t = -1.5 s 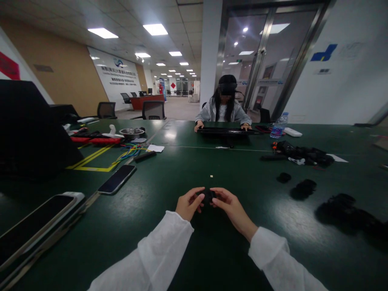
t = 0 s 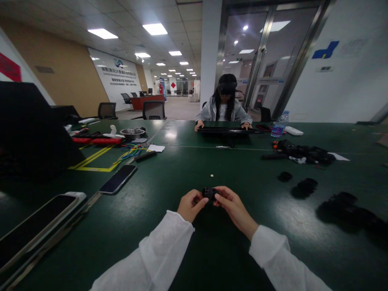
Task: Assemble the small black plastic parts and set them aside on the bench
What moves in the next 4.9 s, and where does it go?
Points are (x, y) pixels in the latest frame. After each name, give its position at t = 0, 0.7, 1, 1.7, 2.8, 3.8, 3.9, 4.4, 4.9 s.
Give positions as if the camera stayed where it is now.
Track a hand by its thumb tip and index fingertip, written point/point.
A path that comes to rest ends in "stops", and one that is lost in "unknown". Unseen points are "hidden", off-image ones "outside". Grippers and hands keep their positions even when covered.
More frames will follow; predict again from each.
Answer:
small black plastic part: (209, 194) (205, 202) (207, 195) (208, 194) (207, 197) (208, 194) (208, 194) (206, 199) (208, 195)
left hand: (207, 199)/(203, 202) (201, 193)/(202, 195) (205, 201)/(205, 190) (207, 202)/(206, 187) (204, 199)/(204, 192) (205, 201)/(205, 188) (206, 201)/(205, 190) (202, 195)/(200, 201) (204, 200)/(202, 191)
right hand: (217, 195)/(214, 190) (212, 205)/(211, 197) (215, 197)/(214, 192) (215, 197)/(214, 192) (213, 199)/(212, 196) (216, 196)/(214, 192) (216, 196)/(214, 192) (214, 201)/(212, 195) (215, 197)/(214, 193)

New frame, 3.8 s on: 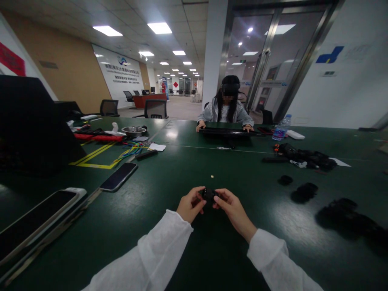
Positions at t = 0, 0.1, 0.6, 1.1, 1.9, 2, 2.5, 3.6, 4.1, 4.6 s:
left hand: (205, 202)/(205, 189) (206, 202)/(205, 191) (202, 196)/(200, 202) (204, 201)/(202, 192) (200, 197)/(205, 188) (200, 199)/(206, 189) (207, 202)/(204, 203) (207, 200)/(205, 201) stops

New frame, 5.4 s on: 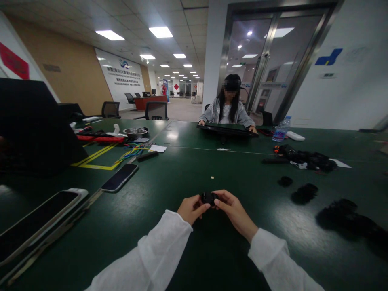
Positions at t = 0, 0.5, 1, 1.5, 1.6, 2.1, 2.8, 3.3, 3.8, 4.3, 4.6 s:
left hand: (209, 205)/(204, 208) (205, 199)/(202, 195) (207, 204)/(205, 198) (206, 204)/(205, 192) (206, 202)/(204, 191) (206, 204)/(207, 190) (204, 197)/(202, 205) (206, 204)/(206, 196) (202, 195)/(201, 206) (208, 206)/(206, 197) (204, 198)/(201, 211)
right hand: (216, 201)/(214, 195) (212, 210)/(211, 201) (212, 206)/(211, 199) (217, 198)/(214, 195) (217, 199)/(213, 195) (217, 198)/(213, 194) (215, 202)/(212, 196) (218, 196)/(214, 194) (214, 203)/(212, 198) (218, 197)/(214, 195) (216, 202)/(214, 199)

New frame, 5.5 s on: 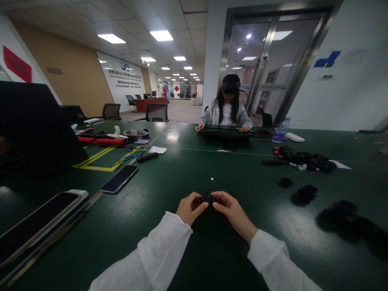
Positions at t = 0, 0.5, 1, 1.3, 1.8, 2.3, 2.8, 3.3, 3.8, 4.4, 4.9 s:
left hand: (207, 203)/(204, 202) (200, 198)/(203, 207) (199, 200)/(201, 196) (203, 205)/(206, 192) (206, 201)/(206, 194) (204, 200)/(202, 206) (206, 209)/(201, 200) (205, 205)/(203, 194) (203, 199)/(201, 206) (204, 204)/(202, 192) (204, 205)/(205, 193)

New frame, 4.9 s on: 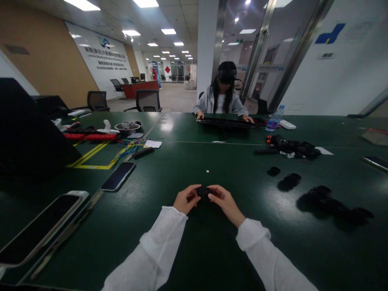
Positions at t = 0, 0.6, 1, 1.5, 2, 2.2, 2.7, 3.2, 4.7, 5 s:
left hand: (200, 198)/(201, 187) (200, 198)/(199, 189) (199, 194)/(200, 187) (200, 200)/(200, 190) (199, 195)/(195, 199) (199, 200)/(200, 188) (199, 196)/(199, 188) (201, 199)/(199, 195) (200, 195)/(197, 200) (201, 199)/(198, 194)

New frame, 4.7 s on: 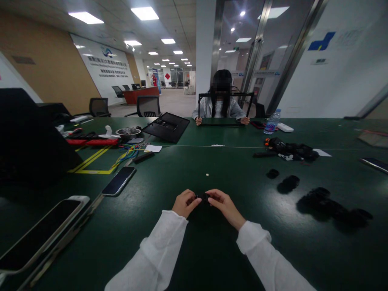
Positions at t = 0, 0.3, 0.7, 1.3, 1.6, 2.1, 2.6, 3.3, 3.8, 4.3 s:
left hand: (199, 199)/(197, 204) (201, 203)/(198, 197) (198, 199)/(199, 191) (198, 197)/(196, 206) (201, 204)/(198, 198) (196, 197)/(201, 192) (201, 203)/(200, 199) (199, 202)/(199, 189) (201, 202)/(200, 199) (202, 204)/(200, 194)

